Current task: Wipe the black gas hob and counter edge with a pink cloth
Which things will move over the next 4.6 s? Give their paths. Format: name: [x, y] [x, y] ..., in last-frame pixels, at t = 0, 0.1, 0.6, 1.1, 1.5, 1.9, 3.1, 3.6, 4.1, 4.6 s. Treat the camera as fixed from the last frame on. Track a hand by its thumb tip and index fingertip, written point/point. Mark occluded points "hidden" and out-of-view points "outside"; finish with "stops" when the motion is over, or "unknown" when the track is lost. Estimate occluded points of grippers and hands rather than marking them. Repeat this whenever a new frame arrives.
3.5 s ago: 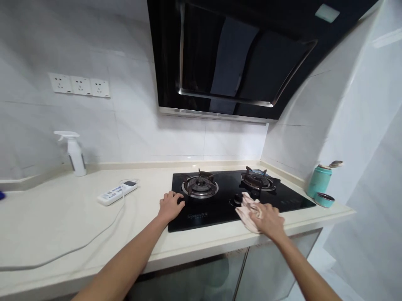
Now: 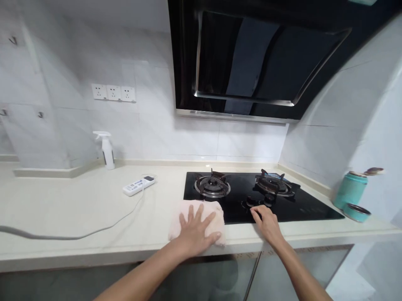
pink cloth: [198, 221] [202, 221] [232, 208] [204, 215] [148, 219] [83, 240] [204, 242] [107, 250] [191, 242] [240, 233]
left hand: [220, 238]/[215, 215] [227, 236]/[221, 215] [254, 211]/[241, 196] [219, 226]/[215, 206] [154, 222]/[155, 212] [84, 249]/[91, 236] [208, 275]/[217, 238] [97, 275]/[114, 232] [196, 273]/[203, 232] [233, 262]/[235, 227]
right hand: [252, 212]/[250, 214] [255, 210]/[253, 213] [259, 212]/[257, 215] [260, 214]/[259, 216] [261, 215]/[259, 218] [258, 216]/[256, 220] [261, 217]/[260, 219] [259, 217]/[258, 220] [265, 211]/[261, 214] [232, 246]/[229, 228]

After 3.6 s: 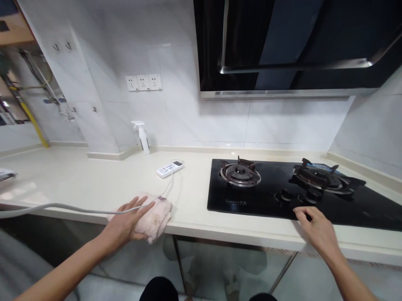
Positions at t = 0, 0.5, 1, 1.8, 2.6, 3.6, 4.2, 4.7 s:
pink cloth: [148, 217] [217, 223] [272, 225] [267, 199] [382, 223] [218, 221] [325, 236] outside
left hand: [143, 234]/[152, 204] [222, 251]/[229, 216] [263, 252]/[266, 217] [202, 205]/[202, 199] stops
right hand: [296, 211]/[294, 213] [306, 205]/[300, 207] [261, 237]/[259, 217] [248, 189]/[255, 185] [368, 208]/[368, 208] [213, 235]/[210, 223] [321, 249]/[316, 229] outside/[401, 206]

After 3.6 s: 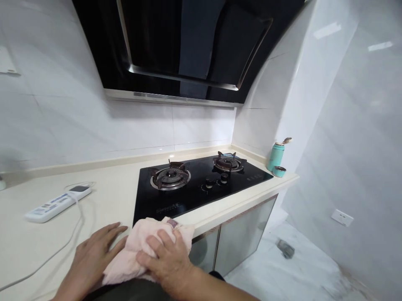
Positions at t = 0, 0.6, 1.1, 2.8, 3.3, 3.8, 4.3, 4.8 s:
pink cloth: [148, 247] [235, 208] [263, 181] hidden hidden [208, 173] [203, 178] [196, 185]
right hand: [143, 268]/[137, 256] [234, 219]/[230, 206] [262, 175]/[259, 173] unknown

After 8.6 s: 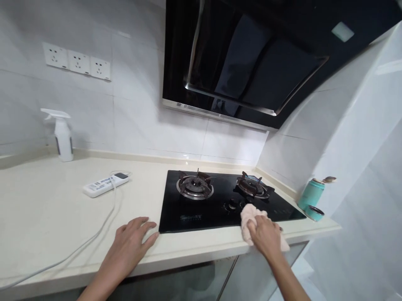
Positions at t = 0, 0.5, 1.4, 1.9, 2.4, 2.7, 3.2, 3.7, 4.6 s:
pink cloth: [258, 226] [202, 214] [267, 229] [280, 228] [184, 247] [185, 266] [213, 232] [208, 229] [201, 230]
left hand: [154, 233]/[155, 226] [153, 226]/[154, 218] [151, 227]/[151, 223] [150, 228]/[154, 224] [153, 228]/[154, 222] [153, 226]/[154, 224] [152, 226]/[154, 224] [154, 229]/[156, 222] [149, 225]/[150, 222]
right hand: [252, 221]/[254, 225] [192, 210]/[194, 209] [267, 224]/[266, 227] [277, 222]/[277, 225] [176, 262]/[179, 252] [200, 256]/[193, 258] [248, 211]/[243, 207] [197, 228]/[200, 211] [197, 232]/[193, 221]

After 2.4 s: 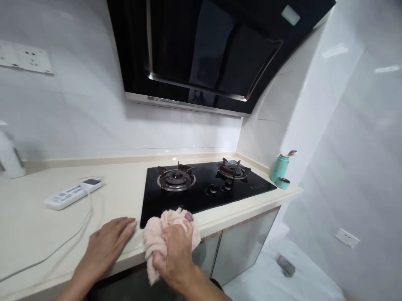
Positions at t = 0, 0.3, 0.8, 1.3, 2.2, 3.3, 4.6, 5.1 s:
pink cloth: [167, 238] [168, 254] [194, 218] [190, 216] [182, 219] [242, 189] [205, 171] [203, 176]
right hand: [158, 252]/[160, 243] [178, 241]/[173, 245] [223, 192]/[220, 190] [179, 218]/[181, 202] [179, 221]/[174, 212] [234, 180]/[234, 182] [207, 163]/[207, 161] unknown

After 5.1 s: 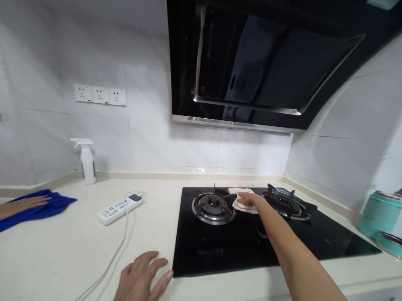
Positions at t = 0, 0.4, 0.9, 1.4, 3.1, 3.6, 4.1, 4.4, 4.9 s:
pink cloth: [249, 208] [246, 213] [242, 218] [240, 248] outside [261, 285] [352, 276] [302, 280] [229, 300]
left hand: [165, 274]/[166, 265] [166, 273]/[168, 262] [166, 270]/[168, 258] [165, 272]/[166, 257] unknown

